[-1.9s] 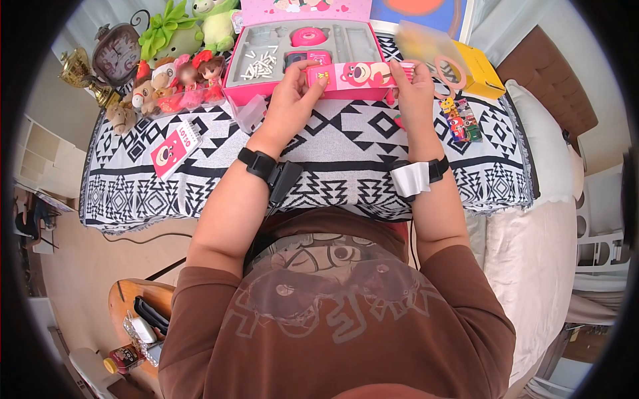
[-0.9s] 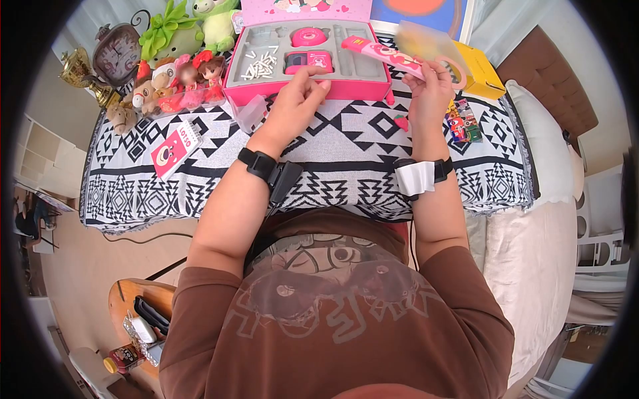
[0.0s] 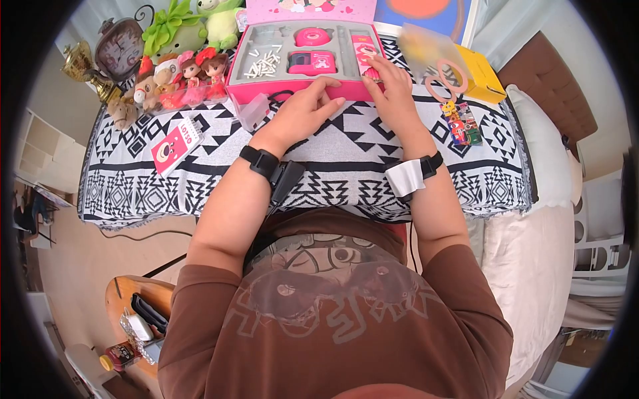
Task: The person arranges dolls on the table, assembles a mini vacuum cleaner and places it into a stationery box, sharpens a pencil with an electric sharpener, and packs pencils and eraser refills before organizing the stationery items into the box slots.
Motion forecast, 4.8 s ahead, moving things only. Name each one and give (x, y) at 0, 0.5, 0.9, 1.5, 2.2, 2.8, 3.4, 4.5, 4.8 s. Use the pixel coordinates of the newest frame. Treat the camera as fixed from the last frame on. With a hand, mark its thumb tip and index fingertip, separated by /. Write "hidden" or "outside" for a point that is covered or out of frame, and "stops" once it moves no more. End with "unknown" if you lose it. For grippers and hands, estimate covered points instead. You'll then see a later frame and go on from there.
pink bear-print pencil box: (367, 58) (364, 52) (365, 49) (361, 40) (365, 54) stops
pink electric eraser pen: (393, 99) (393, 99) (393, 99) (393, 99) (393, 99) (393, 99) (409, 69) (421, 52) (421, 53)
left hand: (340, 103)/(338, 89) (343, 104)/(335, 89) (342, 104)/(337, 89) (341, 105)/(337, 91) (343, 107)/(337, 94) (342, 107)/(338, 97) (363, 116)/(359, 103) (355, 143)/(361, 135) (320, 121)/(331, 119)
right hand: (366, 81)/(370, 62) (366, 75)/(367, 57) (366, 71)/(365, 56) (345, 56)/(356, 42) (405, 44)/(402, 44) (388, 92)/(397, 90) (405, 80)/(409, 83) (414, 64)/(405, 74) (414, 64)/(405, 74)

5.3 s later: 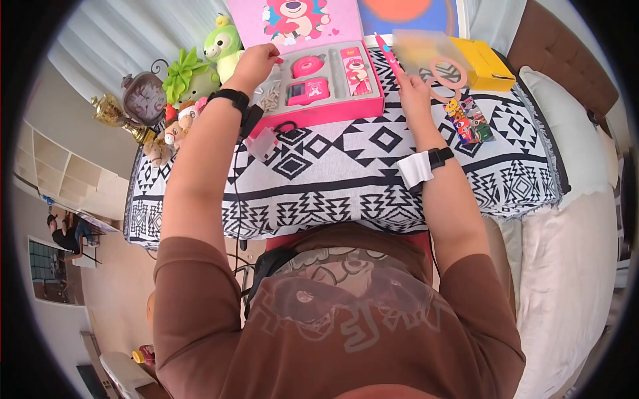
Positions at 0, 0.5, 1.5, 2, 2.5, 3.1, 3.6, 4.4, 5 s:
pink electric eraser pen: (390, 58) (390, 57) (388, 58) (387, 57) (389, 57) (386, 60) (388, 61) (371, 54) (333, 93)
small clear plastic hinged case: (262, 144) (262, 144) (262, 144) (262, 144) (261, 143) (314, 140) (320, 157) stops
left hand: (276, 58)/(278, 54) (279, 61)/(280, 58) (283, 68)/(284, 63) (282, 62)/(282, 55) (262, 143)/(254, 132) (309, 168)/(322, 143) (254, 147)/(252, 134) (279, 82)/(282, 78) (281, 94)/(284, 85)
right hand: (399, 71)/(395, 82) (397, 70)/(394, 83) (397, 70)/(393, 83) (397, 70)/(394, 81) (398, 69)/(394, 81) (398, 71)/(394, 82) (398, 72)/(393, 82) (387, 69)/(386, 80) (357, 101)/(361, 95)

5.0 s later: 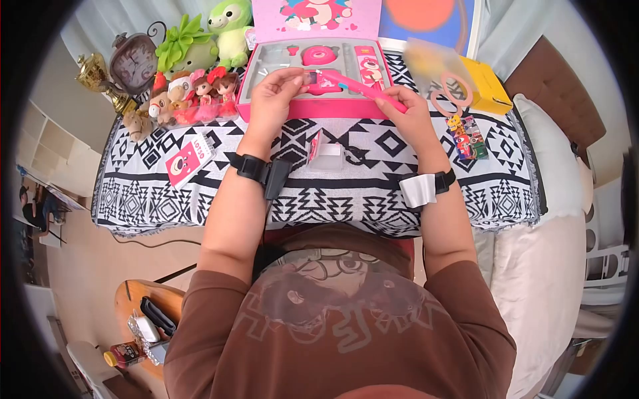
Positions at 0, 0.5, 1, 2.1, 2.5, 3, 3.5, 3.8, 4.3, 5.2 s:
pink electric eraser pen: (361, 90) (357, 97) (358, 100) (362, 70) (347, 60) (344, 51) (346, 54) (340, 56) (351, 65) (351, 65)
small clear plastic hinged case: (326, 155) (326, 155) (326, 155) (326, 155) (326, 155) (326, 155) (326, 155) (326, 155) (320, 145) (342, 102)
single white eraser refill: (310, 72) (314, 85) hidden hidden hidden hidden hidden hidden hidden hidden
left hand: (299, 79)/(303, 70) (312, 86)/(316, 79) (314, 90)/(317, 84) (320, 103)/(314, 85) (319, 104)/(313, 86) (319, 104)/(313, 86) (319, 105)/(313, 87) (319, 104)/(314, 85) (321, 105)/(315, 85) (327, 103)/(325, 99)
right hand: (377, 101)/(380, 97) (372, 107)/(374, 102) (371, 108)/(375, 105) (374, 72)/(372, 68) (348, 68)/(358, 72) (337, 70)/(345, 47) (332, 73)/(346, 55) (339, 71)/(340, 64) (318, 154)/(306, 135) (352, 91)/(342, 90)

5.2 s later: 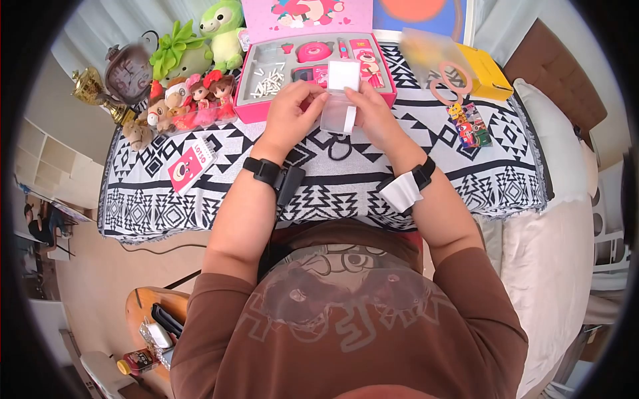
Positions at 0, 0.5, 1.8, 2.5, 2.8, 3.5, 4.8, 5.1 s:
small clear plastic hinged case: (340, 97) (354, 99) (367, 90) stops
left hand: (325, 98)/(322, 95) (326, 95)/(323, 91) (286, 68)/(275, 70) (145, 126)/(143, 133) (154, 149)/(146, 151) (250, 71)/(257, 59) (290, 67)/(280, 70) (290, 81)/(284, 80)
right hand: (349, 85)/(339, 85) (369, 75)/(340, 89) (387, 71)/(355, 80) stops

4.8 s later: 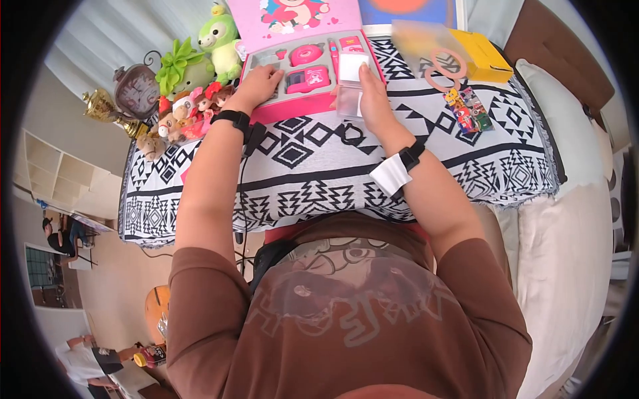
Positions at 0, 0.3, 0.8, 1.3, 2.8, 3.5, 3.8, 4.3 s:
bunch of white eraser refills: (272, 92) hidden hidden hidden (302, 135) stops
left hand: (283, 72)/(275, 76) (283, 85)/(279, 85) (285, 86)/(277, 93) (284, 83)/(274, 91) (308, 105)/(301, 103) (263, 90)/(256, 94) (267, 84)/(262, 86) (269, 89)/(264, 92)

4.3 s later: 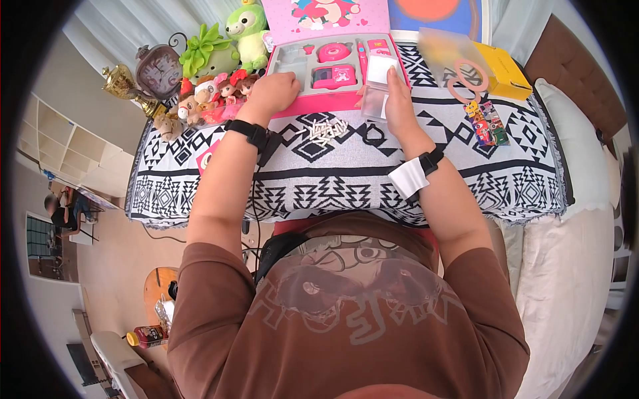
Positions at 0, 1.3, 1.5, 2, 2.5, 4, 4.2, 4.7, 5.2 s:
pink and white Lotso notepad: (207, 158) (207, 158) (207, 158) (207, 158) (207, 158) (227, 153) (238, 145) (291, 81) (297, 80)
left hand: (296, 82)/(289, 85) (311, 78)/(301, 86) (311, 76)/(300, 87) (307, 65)/(297, 84) (331, 109)/(314, 111) (235, 163)/(228, 134) (242, 142)/(243, 118) (300, 77)/(280, 67) (299, 102)/(296, 82)

